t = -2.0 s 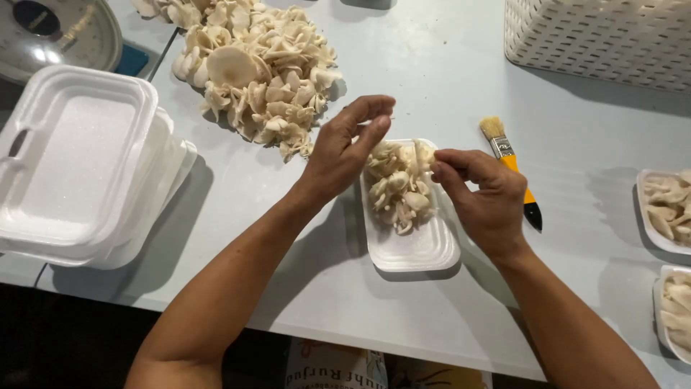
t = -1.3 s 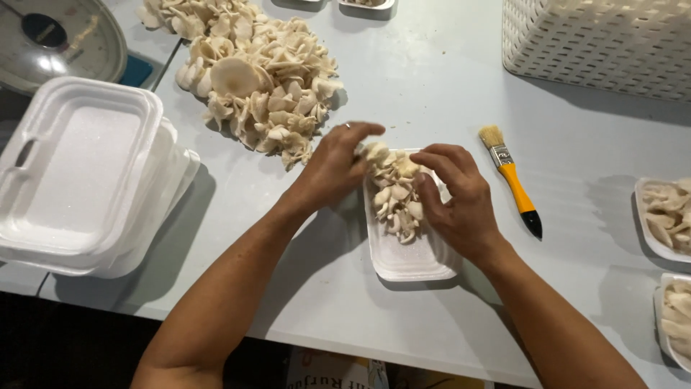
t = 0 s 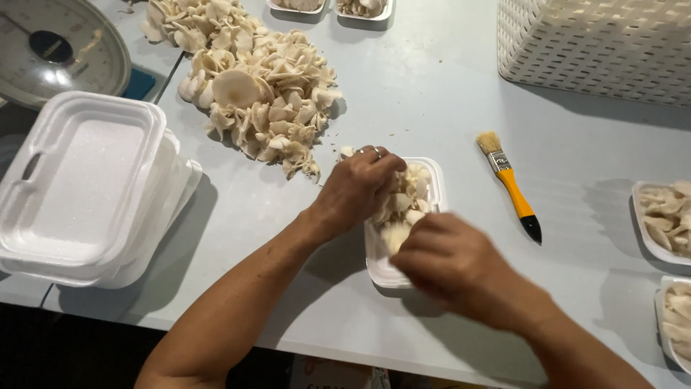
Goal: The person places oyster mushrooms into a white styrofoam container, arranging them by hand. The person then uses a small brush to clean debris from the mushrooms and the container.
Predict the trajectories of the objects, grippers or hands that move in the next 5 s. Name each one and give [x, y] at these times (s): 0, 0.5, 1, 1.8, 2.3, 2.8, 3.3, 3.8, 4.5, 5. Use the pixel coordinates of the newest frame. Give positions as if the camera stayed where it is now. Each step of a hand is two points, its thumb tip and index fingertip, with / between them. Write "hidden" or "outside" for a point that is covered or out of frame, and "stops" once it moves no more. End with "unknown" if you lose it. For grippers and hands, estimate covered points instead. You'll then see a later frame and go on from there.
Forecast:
yellowish oyster mushroom with stem: [395, 237] [389, 240] [395, 243] [407, 248] stops
small ribbed oyster mushroom: hidden hidden hidden hidden hidden hidden [350, 142] [477, 252] [458, 257] [458, 257]
small white mushroom piece: [347, 153] [347, 153] [347, 153] [371, 154] hidden hidden hidden hidden hidden hidden
left hand: [395, 172]/[399, 166] [404, 169]/[409, 145] [429, 203]/[427, 160] [368, 151]/[374, 150] [402, 211]/[420, 204] [312, 136]/[312, 124] [335, 120]/[340, 112] [438, 251]/[440, 244] [383, 202]/[393, 193] [293, 148]/[297, 146]
right hand: [400, 262]/[399, 264] [404, 267]/[402, 274] [393, 277]/[400, 278] [443, 200]/[438, 185] stops

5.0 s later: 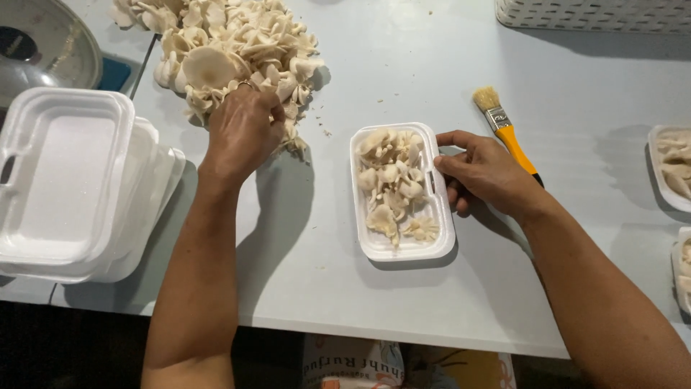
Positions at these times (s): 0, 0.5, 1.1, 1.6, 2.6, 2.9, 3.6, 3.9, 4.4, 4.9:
left hand: [277, 126]/[281, 123] [289, 117]/[292, 114] [428, 209]/[433, 212] [327, 145]/[336, 141] [276, 118]/[296, 106] [284, 123]/[289, 122] [368, 147]/[380, 151] [405, 216]/[422, 219] [318, 137]/[332, 132] [297, 154]/[301, 151]

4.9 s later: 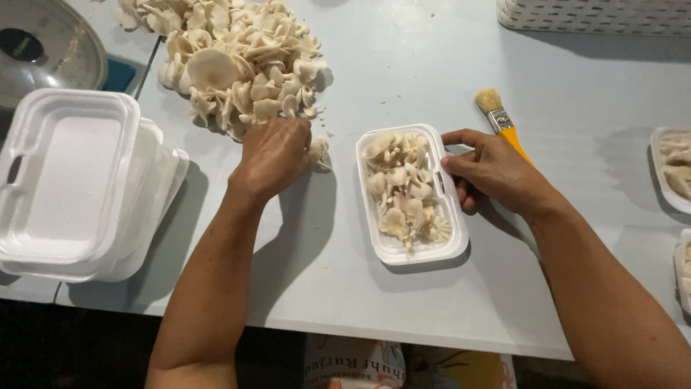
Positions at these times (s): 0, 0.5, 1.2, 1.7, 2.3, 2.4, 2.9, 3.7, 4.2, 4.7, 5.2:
small oyster mushroom cluster: [317, 153] [323, 154] [392, 185] [388, 222] [392, 230] stops
left hand: [298, 155]/[302, 153] [312, 154]/[321, 156] [387, 180]/[404, 172] [373, 237]/[387, 223] [398, 191]/[404, 183] [396, 208]/[411, 197] [327, 131]/[332, 131] [383, 179]/[394, 174] [367, 165]/[370, 159] [313, 146]/[323, 149] [447, 243]/[445, 254]

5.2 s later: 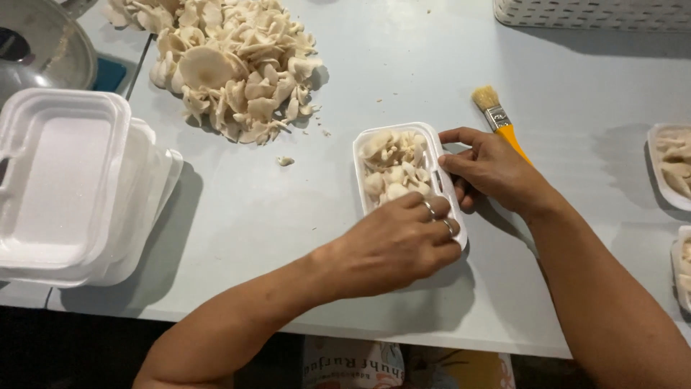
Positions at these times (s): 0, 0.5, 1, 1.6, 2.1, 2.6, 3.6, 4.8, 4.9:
round pale oyster mushroom: hidden hidden [300, 111] [300, 111] [300, 111] [330, 144] [388, 208] [405, 225] [405, 225]
left hand: [447, 239]/[446, 250] [381, 165]/[390, 162] [274, 123]/[281, 119] [400, 146]/[413, 151] [447, 216]/[449, 218] [336, 114]/[353, 99] [380, 213]/[391, 209] [383, 180]/[395, 178] [339, 131]/[346, 120]

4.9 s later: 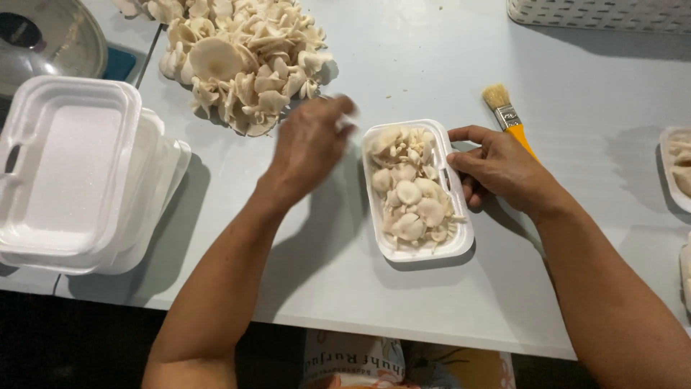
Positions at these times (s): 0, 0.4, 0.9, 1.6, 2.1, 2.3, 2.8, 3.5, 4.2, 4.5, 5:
small cream oyster mushroom: hidden hidden [356, 96] hidden hidden hidden [411, 158] [413, 156] stops
left hand: [346, 130]/[354, 118] [314, 96]/[310, 79] [353, 107]/[349, 92] [412, 170]/[428, 168] [410, 157]/[417, 158] [408, 164]/[409, 167] [379, 151]/[398, 153] [417, 157]/[425, 120] [342, 91]/[347, 88] [415, 148]/[424, 140] [429, 176]/[424, 177]

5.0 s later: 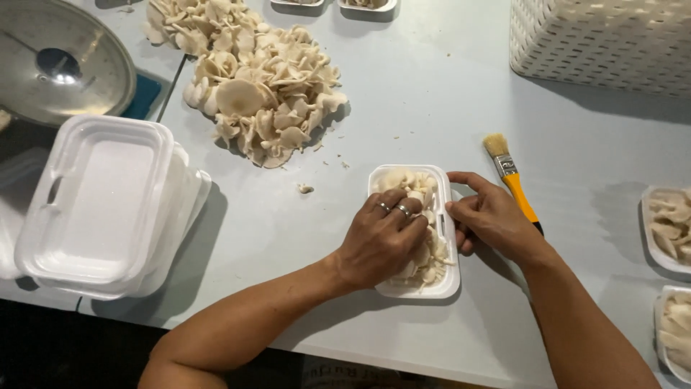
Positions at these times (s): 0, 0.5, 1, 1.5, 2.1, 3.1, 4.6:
fan-shaped oyster mushroom: hidden hidden hidden [301, 119] [413, 231] [431, 226] [431, 226]
left hand: [427, 224]/[423, 224] [290, 126]/[290, 114] [283, 135]/[282, 122] [314, 129]/[315, 118] [436, 233]/[420, 232] [299, 165]/[301, 153] [440, 176]/[437, 179]

